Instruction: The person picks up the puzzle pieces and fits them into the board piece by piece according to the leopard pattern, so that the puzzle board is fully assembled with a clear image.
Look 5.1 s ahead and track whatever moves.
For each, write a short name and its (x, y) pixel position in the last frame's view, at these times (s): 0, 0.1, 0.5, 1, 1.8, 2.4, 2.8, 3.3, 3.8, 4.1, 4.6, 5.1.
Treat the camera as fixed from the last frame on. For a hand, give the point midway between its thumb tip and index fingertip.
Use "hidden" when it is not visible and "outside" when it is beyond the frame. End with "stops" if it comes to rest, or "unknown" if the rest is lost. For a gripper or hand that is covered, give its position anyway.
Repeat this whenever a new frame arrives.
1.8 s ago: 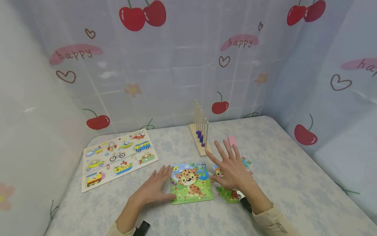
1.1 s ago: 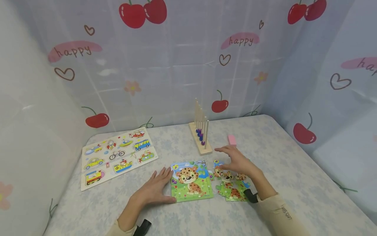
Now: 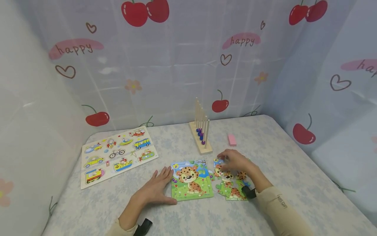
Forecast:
jigsaw corner piece with yellow bird and leopard ear: (220, 166) (220, 166) (221, 166) (222, 165) (219, 163) (199, 167) (192, 167) (180, 169) stops
right hand: (220, 163) (220, 164) (221, 165) (223, 163) (220, 161) (201, 166) (194, 168) (185, 169) (183, 169) stops

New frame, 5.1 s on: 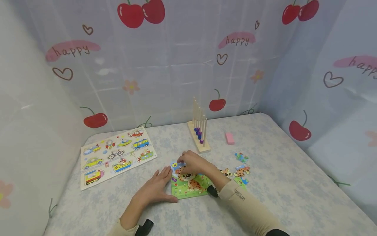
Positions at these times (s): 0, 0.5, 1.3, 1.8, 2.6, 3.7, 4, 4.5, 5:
jigsaw piece with spotted leopard forehead: (243, 170) (243, 170) hidden hidden (242, 171) (240, 170) (238, 170) (223, 168) (207, 167)
right hand: (180, 168) (191, 169) (215, 170) (227, 171) (245, 171) (245, 171) (243, 170) (228, 167) (213, 168)

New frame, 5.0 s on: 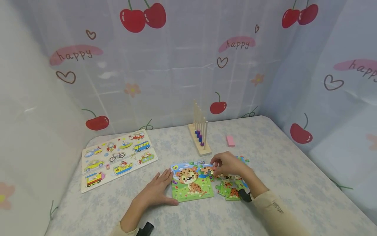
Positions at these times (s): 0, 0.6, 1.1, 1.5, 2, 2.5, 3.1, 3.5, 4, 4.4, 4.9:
jigsaw piece with spotted leopard forehead: (208, 170) (196, 169) (191, 170) (190, 170) stops
right hand: (213, 170) (200, 170) (194, 170) (193, 170) (192, 170) (192, 171) (195, 169) (202, 169) (217, 166) (226, 166) (230, 168)

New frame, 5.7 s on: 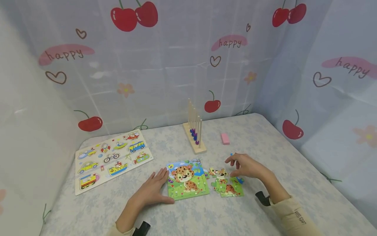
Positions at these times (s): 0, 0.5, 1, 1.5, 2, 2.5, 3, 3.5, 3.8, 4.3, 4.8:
right hand: (229, 169) (228, 175) (224, 181) (232, 175) (237, 170) (243, 168) (242, 165) (240, 163) (237, 160) stops

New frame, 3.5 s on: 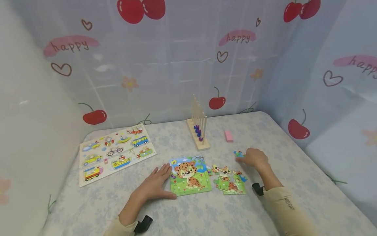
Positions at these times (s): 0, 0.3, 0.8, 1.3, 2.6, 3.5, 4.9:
blue sky jigsaw corner piece: (240, 154) (239, 154) (237, 153) (239, 156) (203, 162) (199, 162) (198, 162)
right hand: (243, 161) (241, 159) (241, 158) (241, 157) (205, 163) (199, 164) (199, 163)

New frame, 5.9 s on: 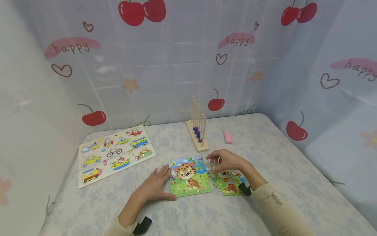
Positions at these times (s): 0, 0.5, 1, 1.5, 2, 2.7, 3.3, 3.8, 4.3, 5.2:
jigsaw piece with flowers and leopard cheek: (213, 172) (213, 172) (213, 171) (214, 171) (214, 171) (213, 169) (199, 170) (180, 174) stops
right hand: (210, 166) (213, 168) (215, 171) (215, 172) (215, 173) (216, 171) (201, 172) (185, 176) (181, 177) (182, 178)

